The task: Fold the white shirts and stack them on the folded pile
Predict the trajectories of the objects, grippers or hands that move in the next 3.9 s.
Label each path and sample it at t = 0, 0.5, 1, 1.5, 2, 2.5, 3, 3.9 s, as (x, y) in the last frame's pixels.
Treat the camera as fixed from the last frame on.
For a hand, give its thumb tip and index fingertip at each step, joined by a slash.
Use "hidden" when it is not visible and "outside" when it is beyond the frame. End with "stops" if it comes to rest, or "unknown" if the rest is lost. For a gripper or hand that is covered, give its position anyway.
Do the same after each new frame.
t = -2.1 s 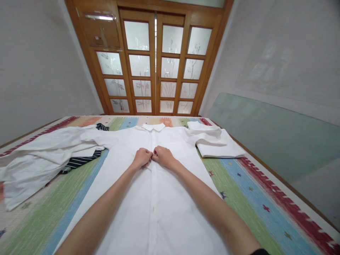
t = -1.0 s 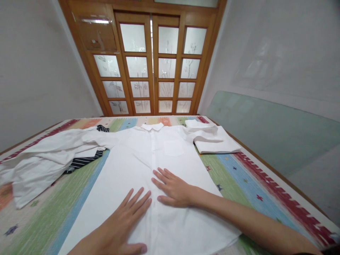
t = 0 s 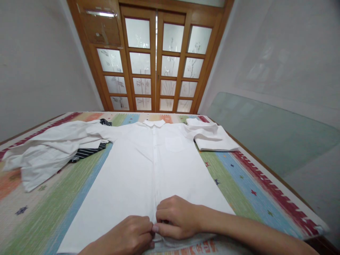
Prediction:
left hand: (153, 243)/(151, 253) (124, 179)/(123, 171) (119, 219)/(129, 197) (118, 199)/(123, 205) (116, 200)/(125, 199) (117, 202)/(121, 204) (141, 157)/(143, 153) (128, 228)/(138, 193)
right hand: (156, 232)/(164, 230) (152, 201)/(151, 199) (154, 164)/(151, 163) (155, 166)/(151, 163) (160, 162)/(157, 155) (158, 166)/(157, 155) (157, 173)/(155, 159) (196, 200)/(193, 178)

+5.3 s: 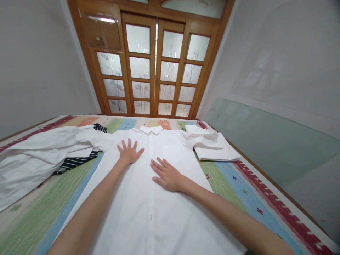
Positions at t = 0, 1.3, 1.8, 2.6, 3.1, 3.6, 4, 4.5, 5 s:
left hand: (144, 149)/(136, 142) (151, 161)/(153, 153) (150, 171)/(152, 159) outside/(151, 202) (120, 235)/(127, 202) (104, 201)/(104, 193) (146, 180)/(147, 182) (150, 180)/(150, 184) (153, 179)/(150, 185)
right hand: (154, 180)/(150, 165) (146, 236)/(139, 200) outside/(126, 245) (150, 197)/(154, 199) (148, 182)/(154, 181) (151, 177)/(154, 179) (158, 179)/(155, 180) (155, 179)/(156, 181) (155, 179)/(158, 183)

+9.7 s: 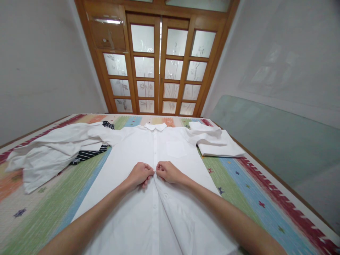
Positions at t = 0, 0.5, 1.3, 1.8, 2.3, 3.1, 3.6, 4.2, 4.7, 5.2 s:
left hand: (154, 173)/(153, 175) (156, 172)/(154, 172) (152, 198)/(154, 199) (154, 209)/(154, 212) (156, 208)/(154, 210) (157, 205)/(155, 210) (157, 204)/(154, 210) (155, 205)/(153, 208) (156, 207)/(157, 208) (156, 207)/(154, 213)
right hand: (159, 173)/(158, 174) (159, 172)/(156, 172) (164, 203)/(165, 204) (163, 208)/(159, 210) (163, 205)/(162, 207) (160, 204)/(160, 209) (157, 208)/(159, 211) (157, 207)/(158, 211) (156, 206)/(157, 211) (160, 202)/(157, 209)

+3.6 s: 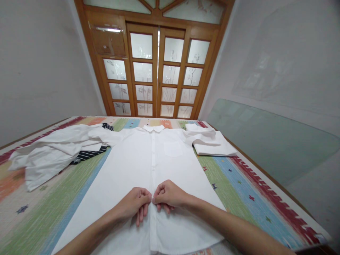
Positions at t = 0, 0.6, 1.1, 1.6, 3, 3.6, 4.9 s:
left hand: (155, 198)/(152, 205) (153, 199)/(151, 203) (154, 200)/(155, 203) (154, 201)/(152, 207) (150, 203)/(147, 195) (148, 202)/(147, 197) (153, 175)/(157, 174)

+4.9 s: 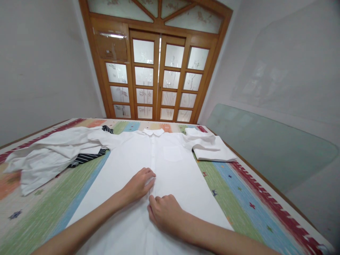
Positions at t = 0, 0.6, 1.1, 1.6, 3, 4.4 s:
white button-up shirt: (152, 177) (153, 172) (153, 172) (153, 168) (153, 173) (153, 168)
left hand: (153, 180)/(157, 179) (157, 186)/(162, 172) unknown
right hand: (151, 209)/(152, 207) (192, 146)/(188, 141) (215, 140)/(214, 138) (215, 127)/(218, 133) (185, 151)/(182, 150) (183, 135)/(181, 136)

